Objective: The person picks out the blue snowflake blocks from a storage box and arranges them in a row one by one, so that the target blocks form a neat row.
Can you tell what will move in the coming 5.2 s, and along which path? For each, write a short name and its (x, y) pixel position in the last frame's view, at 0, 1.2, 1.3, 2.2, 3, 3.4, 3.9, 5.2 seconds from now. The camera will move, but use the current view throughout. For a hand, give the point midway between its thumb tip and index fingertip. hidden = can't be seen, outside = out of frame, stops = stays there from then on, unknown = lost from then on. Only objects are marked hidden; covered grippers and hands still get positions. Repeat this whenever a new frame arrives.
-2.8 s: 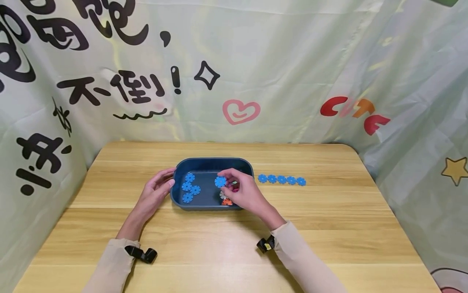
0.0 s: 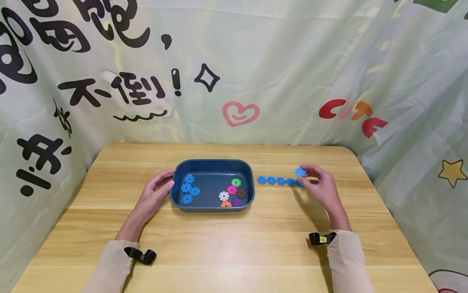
blue snowflake block: (301, 173) (313, 180) (312, 182) stops
right hand: (304, 173) (318, 182) (317, 183) (315, 185) (311, 173) (298, 171) (279, 172) (227, 181)

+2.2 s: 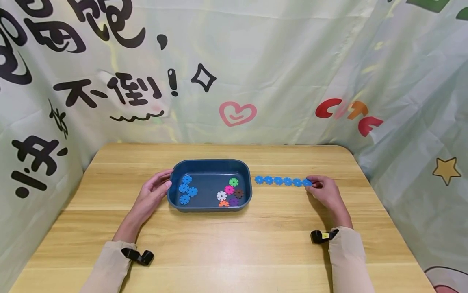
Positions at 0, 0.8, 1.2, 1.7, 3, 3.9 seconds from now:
right hand: (312, 184) (308, 172) (295, 170) (276, 172) (224, 181) (198, 184)

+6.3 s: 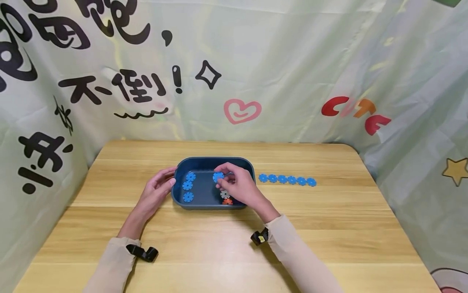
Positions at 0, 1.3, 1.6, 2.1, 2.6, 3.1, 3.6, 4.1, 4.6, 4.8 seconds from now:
blue snowflake block: (218, 177) (248, 177) (255, 176) (269, 171) (289, 167) (304, 167) (315, 170) (321, 174) (322, 180) (322, 182)
right hand: (219, 178) (252, 178) (259, 178) (274, 173) (293, 168) (309, 167) (319, 170) (326, 174) (328, 181) (328, 183)

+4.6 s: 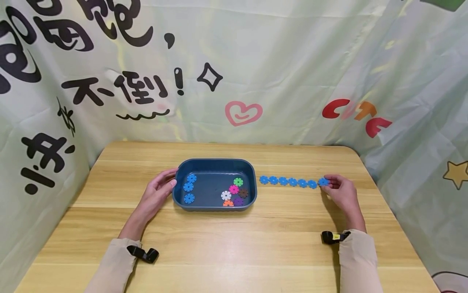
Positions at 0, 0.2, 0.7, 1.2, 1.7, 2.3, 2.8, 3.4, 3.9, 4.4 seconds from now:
right hand: (329, 183) (328, 185) (328, 186) (327, 187) (325, 180) (311, 176) (298, 174) (279, 175) (263, 180) (243, 189)

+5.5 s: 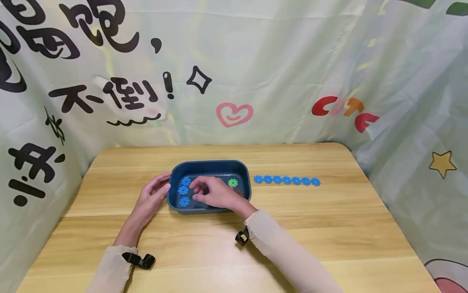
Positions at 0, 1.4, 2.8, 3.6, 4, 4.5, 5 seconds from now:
blue snowflake block: (184, 202) (186, 201) (205, 184) (218, 178) (223, 179) (234, 180) (248, 178)
right hand: (195, 194) (187, 202) (207, 182) (219, 180) (225, 181) (236, 181) (251, 179)

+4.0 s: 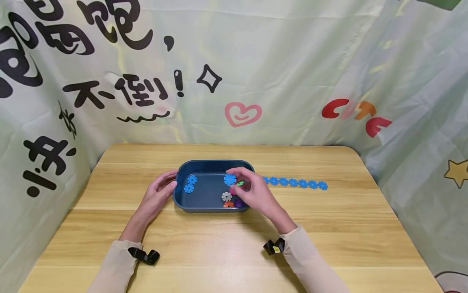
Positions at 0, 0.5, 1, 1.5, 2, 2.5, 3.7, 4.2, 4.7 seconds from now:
blue snowflake block: (230, 179) (241, 180) (255, 179) (267, 174) (282, 171) (295, 170) (320, 173) (328, 176) (333, 182)
right hand: (232, 181) (244, 181) (258, 179) (270, 176) (285, 172) (298, 171) (324, 172) (333, 176) (338, 183)

